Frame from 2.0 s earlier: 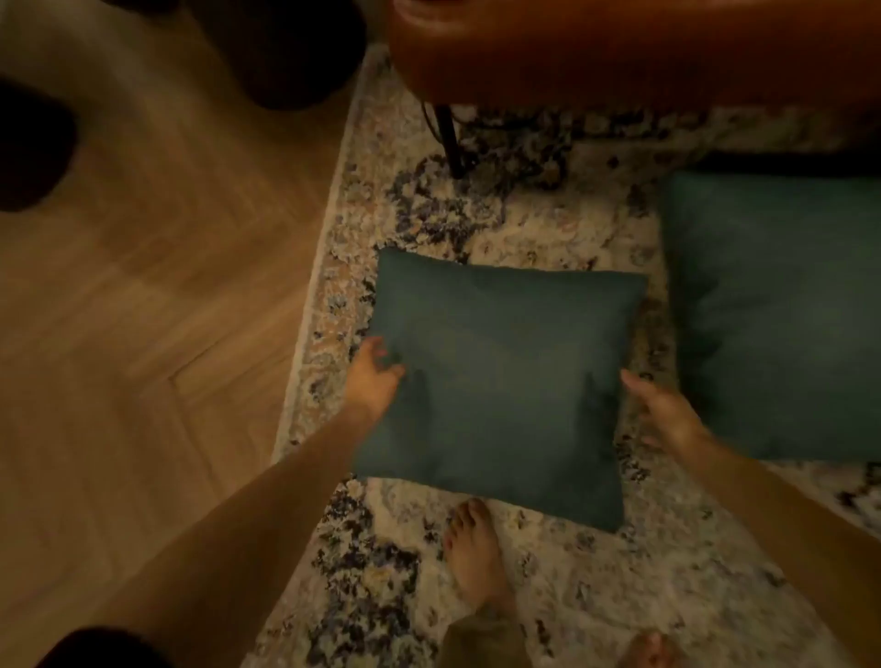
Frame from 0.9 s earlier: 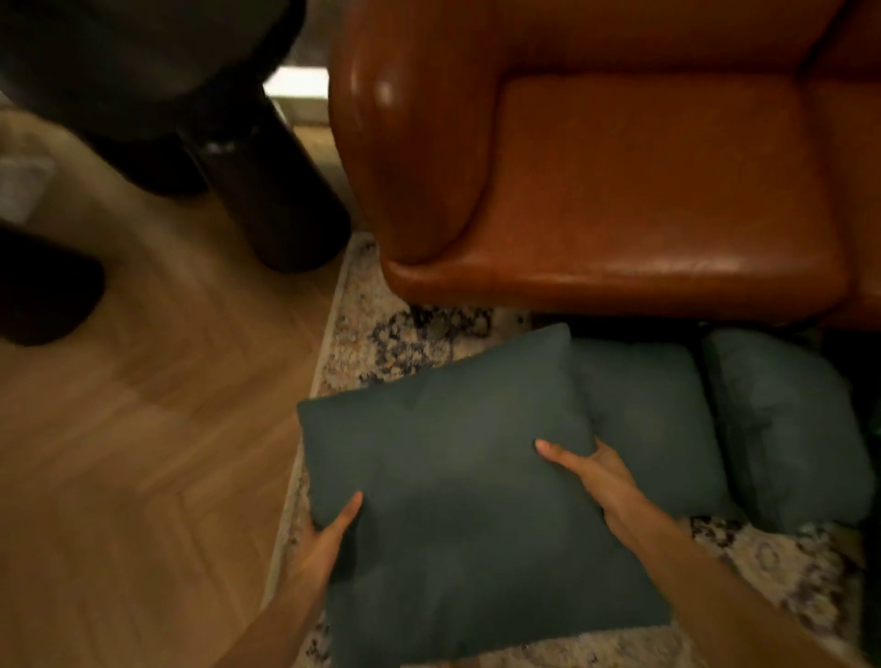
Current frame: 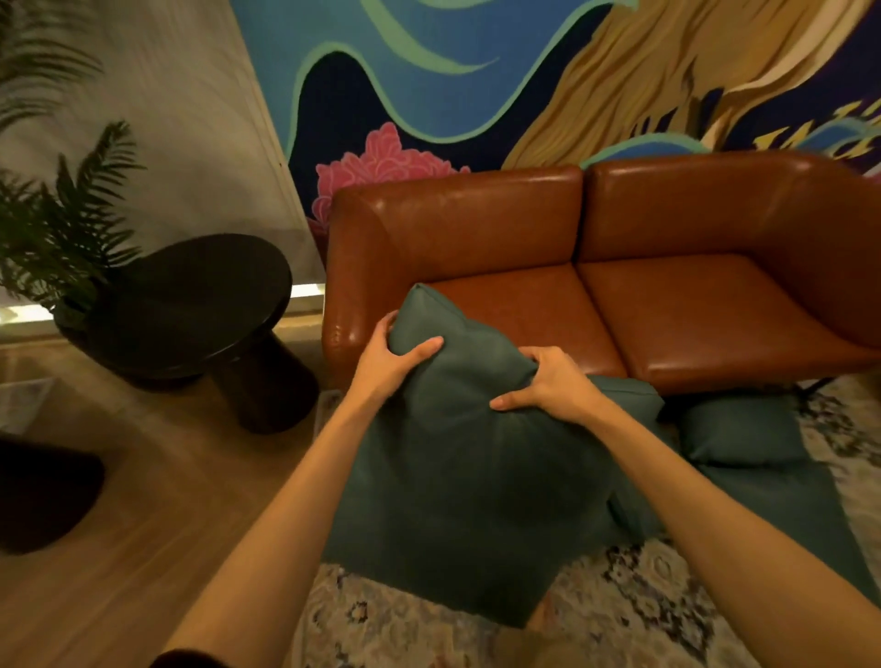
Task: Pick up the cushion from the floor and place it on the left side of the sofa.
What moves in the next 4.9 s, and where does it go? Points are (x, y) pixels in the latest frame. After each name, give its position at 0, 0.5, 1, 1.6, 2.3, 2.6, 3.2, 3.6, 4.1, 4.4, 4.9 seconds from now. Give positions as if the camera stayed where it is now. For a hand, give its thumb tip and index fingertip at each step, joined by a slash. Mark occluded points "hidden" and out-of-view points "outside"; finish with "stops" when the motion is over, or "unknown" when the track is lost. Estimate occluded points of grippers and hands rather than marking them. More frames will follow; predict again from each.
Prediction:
teal square cushion: (468, 468) (508, 368) (485, 315) (444, 278) (441, 273) (432, 267) (414, 269) stops
left hand: (444, 340)/(405, 312) (497, 277)/(480, 263) (443, 236)/(419, 231) (390, 243)/(377, 238) (402, 245)/(387, 246) (400, 230)/(386, 243) (389, 238)/(372, 222) (402, 203)/(407, 202) (403, 199)/(410, 195) (426, 237)/(433, 234) (534, 326)/(541, 328)
right hand: (490, 410)/(500, 377) (609, 292)/(604, 296) (570, 217)/(565, 236) (485, 198)/(493, 207) (467, 202)/(472, 213) (447, 194)/(453, 203) (428, 208)/(433, 207) (437, 192)/(435, 186) (437, 199)/(435, 195) (459, 240)/(456, 237) (589, 333)/(587, 338)

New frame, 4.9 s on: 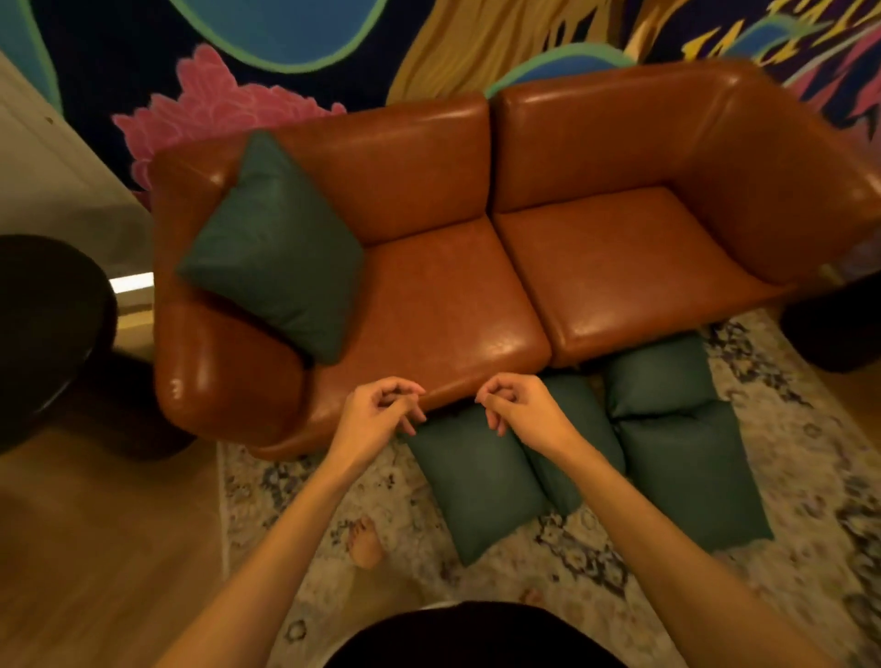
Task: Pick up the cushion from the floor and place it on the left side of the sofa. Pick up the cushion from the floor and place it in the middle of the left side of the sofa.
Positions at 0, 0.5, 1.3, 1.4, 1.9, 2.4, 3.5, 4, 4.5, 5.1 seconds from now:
teal square cushion: (475, 482) (475, 482) (474, 472) (474, 472) (456, 491) (414, 536) (458, 359) (458, 272) (438, 289) (432, 285)
left hand: (411, 398)/(421, 398) (485, 514)/(490, 499) (450, 469)/(430, 477) (449, 469)/(429, 481) (443, 476)/(432, 481) (425, 515)/(408, 505) (390, 373)/(369, 369) (357, 292)/(359, 308) (327, 255)/(327, 267) (327, 242)/(318, 254)
right hand: (483, 396)/(481, 406) (563, 511)/(564, 516) (497, 487)/(506, 505) (496, 486)/(507, 503) (495, 502)/(503, 518) (459, 464)/(471, 454) (498, 242)/(500, 243) (534, 141)/(535, 133) (512, 185)/(516, 190) (500, 202)/(506, 216)

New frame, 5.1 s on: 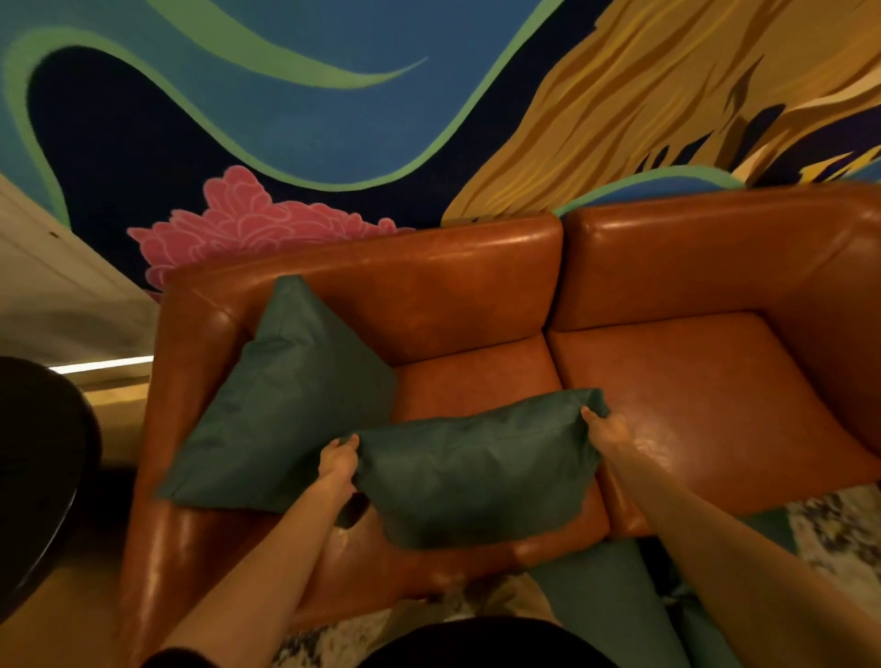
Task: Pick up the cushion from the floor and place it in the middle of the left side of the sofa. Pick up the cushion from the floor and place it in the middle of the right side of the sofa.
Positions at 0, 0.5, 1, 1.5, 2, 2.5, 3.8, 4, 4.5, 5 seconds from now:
teal square cushion: (479, 471) (484, 457) (468, 433) (465, 411) stops
left hand: (357, 437)/(344, 438) (413, 432)/(401, 411) (456, 398)/(442, 372) (475, 419)/(489, 405) (480, 496)/(497, 494) (480, 642)/(498, 643) outside outside (594, 657)/(594, 648) (568, 599)/(533, 597)
right hand: (583, 410)/(587, 420) (566, 401)/(587, 403) (518, 425)/(558, 412) (533, 423)/(532, 422) (544, 495)/(538, 500) outside outside outside (699, 628)/(701, 639) (639, 569)/(645, 567)

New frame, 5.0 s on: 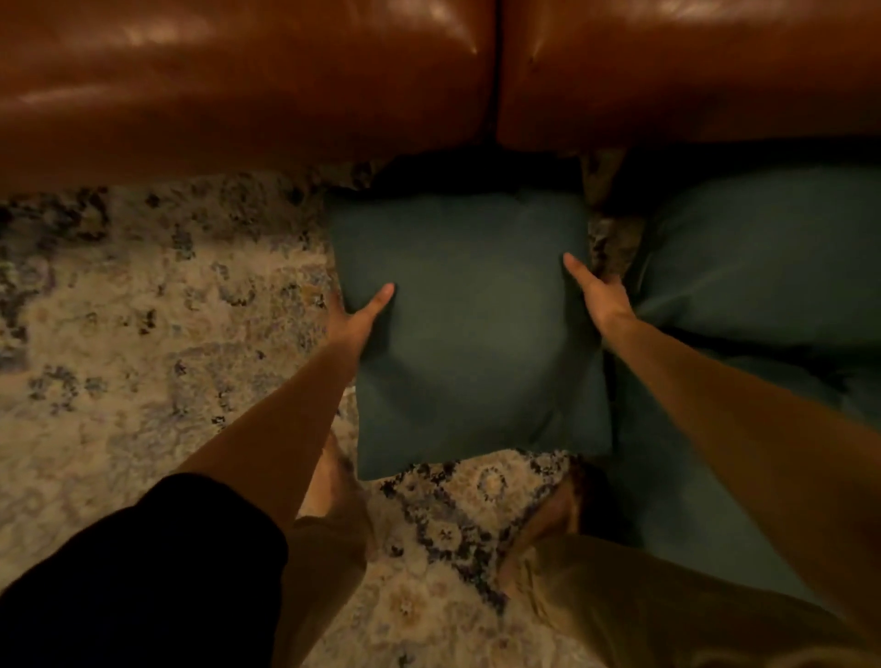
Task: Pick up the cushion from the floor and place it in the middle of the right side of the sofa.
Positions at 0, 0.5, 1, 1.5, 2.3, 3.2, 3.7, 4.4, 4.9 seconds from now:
teal square cushion: (471, 328) (473, 344) (428, 461) hidden hidden outside outside outside outside
left hand: (393, 280)/(355, 288) (358, 273)/(331, 291) outside unknown
right hand: (567, 250)/(591, 275) (605, 252)/(617, 301) outside unknown

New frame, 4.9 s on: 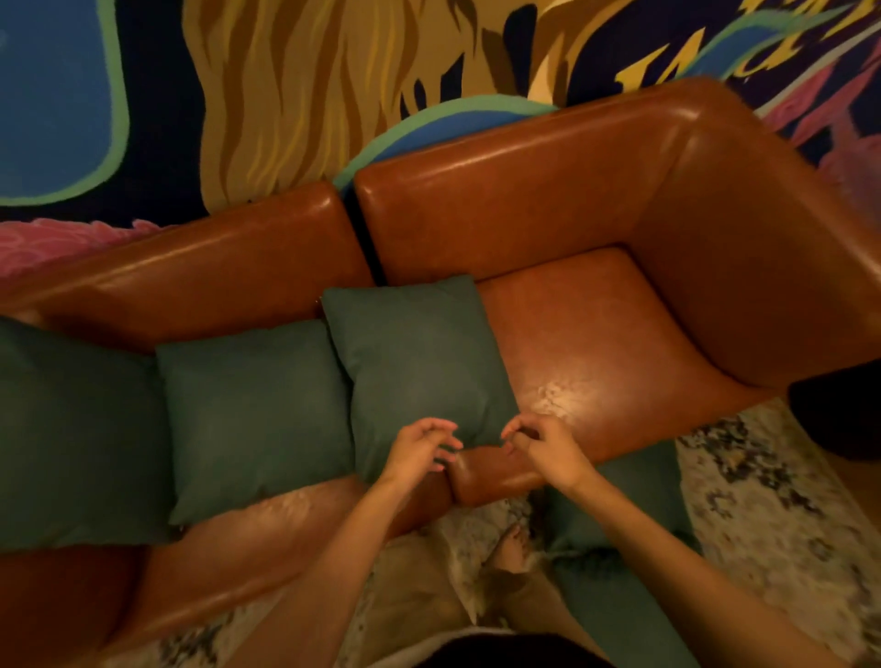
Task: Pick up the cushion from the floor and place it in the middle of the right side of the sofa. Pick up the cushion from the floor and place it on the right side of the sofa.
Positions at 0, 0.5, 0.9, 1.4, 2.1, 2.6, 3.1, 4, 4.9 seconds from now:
teal square cushion: (619, 606) (619, 606) (619, 606) (619, 606) (619, 606) (653, 632) (639, 609) (681, 579) (644, 431)
left hand: (446, 431)/(453, 431) (483, 577)/(496, 580) outside outside (666, 616)/(674, 620) (679, 598)/(645, 569) (679, 607)/(671, 622) outside outside/(867, 415)
right hand: (517, 441)/(508, 443) (580, 592)/(565, 608) outside outside outside outside (739, 667)/(736, 667) outside outside

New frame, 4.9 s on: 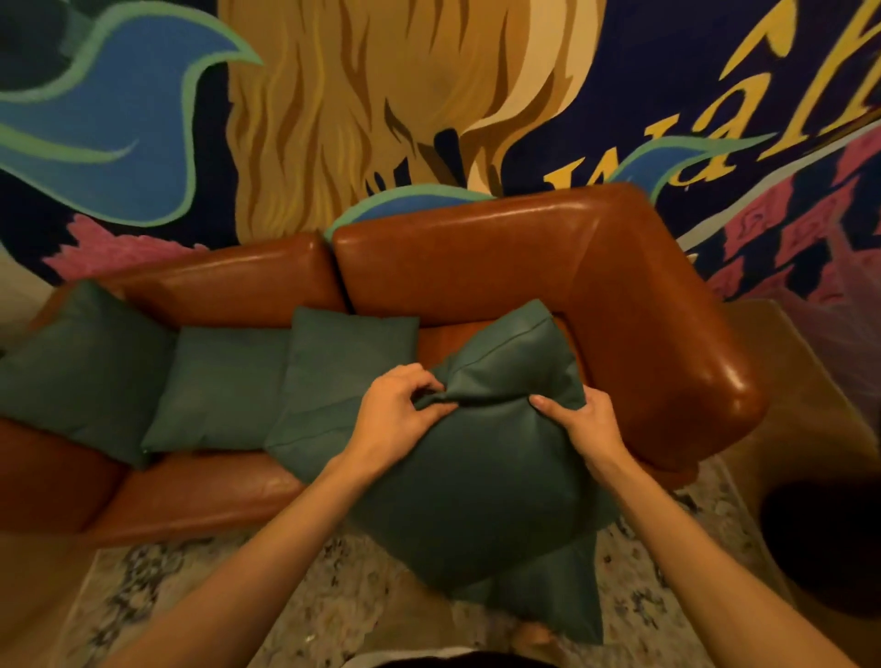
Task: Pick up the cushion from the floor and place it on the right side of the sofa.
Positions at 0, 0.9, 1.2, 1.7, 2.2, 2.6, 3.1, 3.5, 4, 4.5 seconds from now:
teal square cushion: (468, 455) (488, 444) (460, 440) (429, 406) (436, 379) stops
teal square cushion: (551, 585) (551, 585) (551, 585) (551, 585) (551, 585) (551, 585) (551, 585) (526, 553) (517, 596) (504, 651)
left hand: (458, 402)/(443, 395) (377, 375)/(376, 370) (383, 354)/(372, 350) (408, 329)/(396, 330) (412, 342)/(397, 321) (449, 438)/(457, 437) (475, 574)/(478, 574) (475, 533)/(459, 530) (478, 550)/(456, 549) (466, 588)/(438, 581)
right hand: (531, 402)/(538, 386) (539, 353)/(542, 369) (499, 323)/(507, 343) (462, 368)/(481, 365) (484, 394)/(490, 392) (504, 480)/(502, 478) (543, 572)/(547, 578) (567, 557)/(595, 570) (554, 610)/(565, 624) (555, 644)/outside

